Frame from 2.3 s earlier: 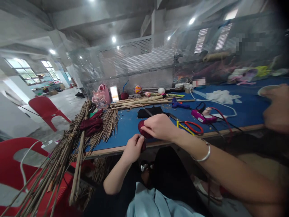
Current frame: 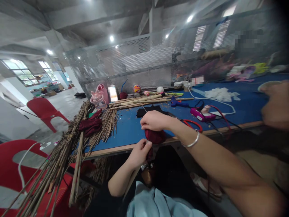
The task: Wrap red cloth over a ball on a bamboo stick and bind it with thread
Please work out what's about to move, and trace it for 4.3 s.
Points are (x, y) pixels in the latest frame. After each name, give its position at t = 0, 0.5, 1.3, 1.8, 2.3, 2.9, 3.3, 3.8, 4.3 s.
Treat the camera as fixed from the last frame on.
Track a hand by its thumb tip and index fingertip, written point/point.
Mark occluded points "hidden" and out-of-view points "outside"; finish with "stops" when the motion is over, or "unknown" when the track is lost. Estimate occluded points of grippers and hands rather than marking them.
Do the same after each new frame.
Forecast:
bamboo stick with red cloth-covered ball: (155, 136) (139, 124) (156, 139) (141, 134) (138, 123) (160, 143) (144, 135) (132, 123) (139, 128)
thin pale thread: (145, 109) (141, 111) (143, 114) (142, 111) (143, 113) (145, 116) (147, 110) (148, 119) (144, 114)
left hand: (152, 141)/(150, 147) (138, 130)/(138, 137) (151, 144)/(150, 150) (144, 135)/(144, 138) (137, 129)/(138, 136) (151, 148)/(153, 154) (144, 139)/(142, 145) (131, 129)/(135, 135) (133, 134)/(140, 141)
right hand: (143, 128)/(145, 129) (146, 131)/(147, 135) (147, 133)/(148, 133) (140, 129)/(137, 128) (145, 128)/(145, 129) (147, 137)/(148, 138) (142, 129)/(143, 128) (149, 129)/(159, 135) (143, 134)/(147, 138)

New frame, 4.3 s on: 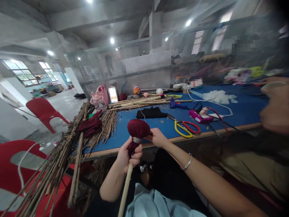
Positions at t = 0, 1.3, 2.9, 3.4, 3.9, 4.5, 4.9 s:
bamboo stick with red cloth-covered ball: (138, 130) (136, 123) (135, 119) stops
thin pale thread: (143, 115) (145, 118) (137, 110) stops
blue hot glue gun: (176, 105) (176, 105) (172, 103) (170, 93) (151, 128) (146, 127) (146, 127)
left hand: (133, 135)/(140, 142) (136, 130)/(138, 134) (133, 124)/(137, 129) stops
right hand: (142, 135)/(146, 139) (145, 129)/(149, 136) (175, 107)/(175, 103) (171, 98)/(171, 93) (157, 135)/(153, 126) (153, 134)/(149, 124) (153, 134)/(149, 124)

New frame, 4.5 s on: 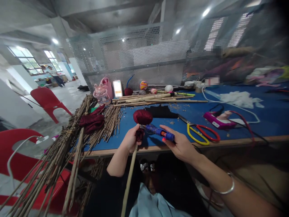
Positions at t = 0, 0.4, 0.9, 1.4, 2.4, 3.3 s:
bamboo stick with red cloth-covered ball: (142, 118) (143, 118) (142, 119) (142, 119) (144, 120) (176, 144)
thin pale thread: (145, 107) (145, 107) (145, 107) (145, 107) (159, 119) (158, 139)
blue hot glue gun: (159, 131) (160, 132) (173, 135) (188, 92) (195, 103) (195, 103)
left hand: (140, 124)/(142, 130) (141, 124)/(142, 131) (141, 124)/(143, 130) (140, 124)/(143, 130) (144, 127)/(146, 135) (167, 144)/(166, 157)
right hand: (164, 139)/(160, 126) (164, 138)/(160, 127) (177, 143)/(176, 128) (200, 95)/(193, 83) (158, 137)/(164, 143) (149, 131)/(157, 126)

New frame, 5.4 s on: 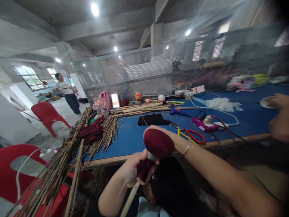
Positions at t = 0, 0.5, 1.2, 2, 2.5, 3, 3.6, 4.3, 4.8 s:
bamboo stick with red cloth-covered ball: (158, 144) (134, 129) (139, 132) (152, 143) (139, 131) (152, 142) (135, 128) (141, 128) (142, 128)
thin pale thread: hidden (149, 118) (144, 120) (142, 142) (147, 124) (146, 123) (145, 121) (142, 118) (143, 118)
left hand: (146, 147)/(156, 160) (134, 134)/(141, 141) (135, 137)/(140, 145) (148, 145)/(146, 151) (136, 139)/(137, 144) (144, 147)/(144, 154) (133, 135)/(134, 140) (136, 136)/(141, 139) (137, 133)/(139, 137)

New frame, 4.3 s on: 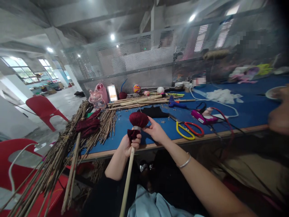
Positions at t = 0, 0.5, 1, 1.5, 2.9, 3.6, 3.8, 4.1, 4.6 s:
left hand: (134, 129)/(138, 132) (134, 126)/(137, 130) (127, 125)/(128, 125) (130, 124)/(130, 124) (122, 128)/(123, 126) (119, 129)/(120, 127) (120, 127)/(118, 123) (123, 127)/(122, 125) (119, 126)/(119, 123)

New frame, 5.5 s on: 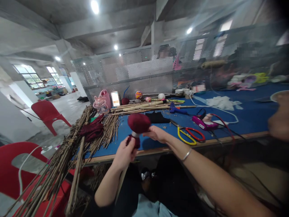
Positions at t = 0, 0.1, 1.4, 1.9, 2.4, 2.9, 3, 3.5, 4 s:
bamboo stick with red cloth-covered ball: (139, 124) (153, 135) (156, 140) (133, 125) (137, 126) (140, 128) stops
thin pale thread: (145, 114) (146, 116) hidden (149, 115) (144, 114) (144, 116) (144, 116) (148, 117) (152, 121)
left hand: (137, 138)/(137, 145) (147, 149)/(146, 155) (146, 150)/(146, 157) (133, 136)/(132, 144) (134, 138)/(139, 144) (136, 141)/(142, 145) (133, 137)/(143, 142) (141, 134)/(144, 138) (140, 135)/(141, 143)

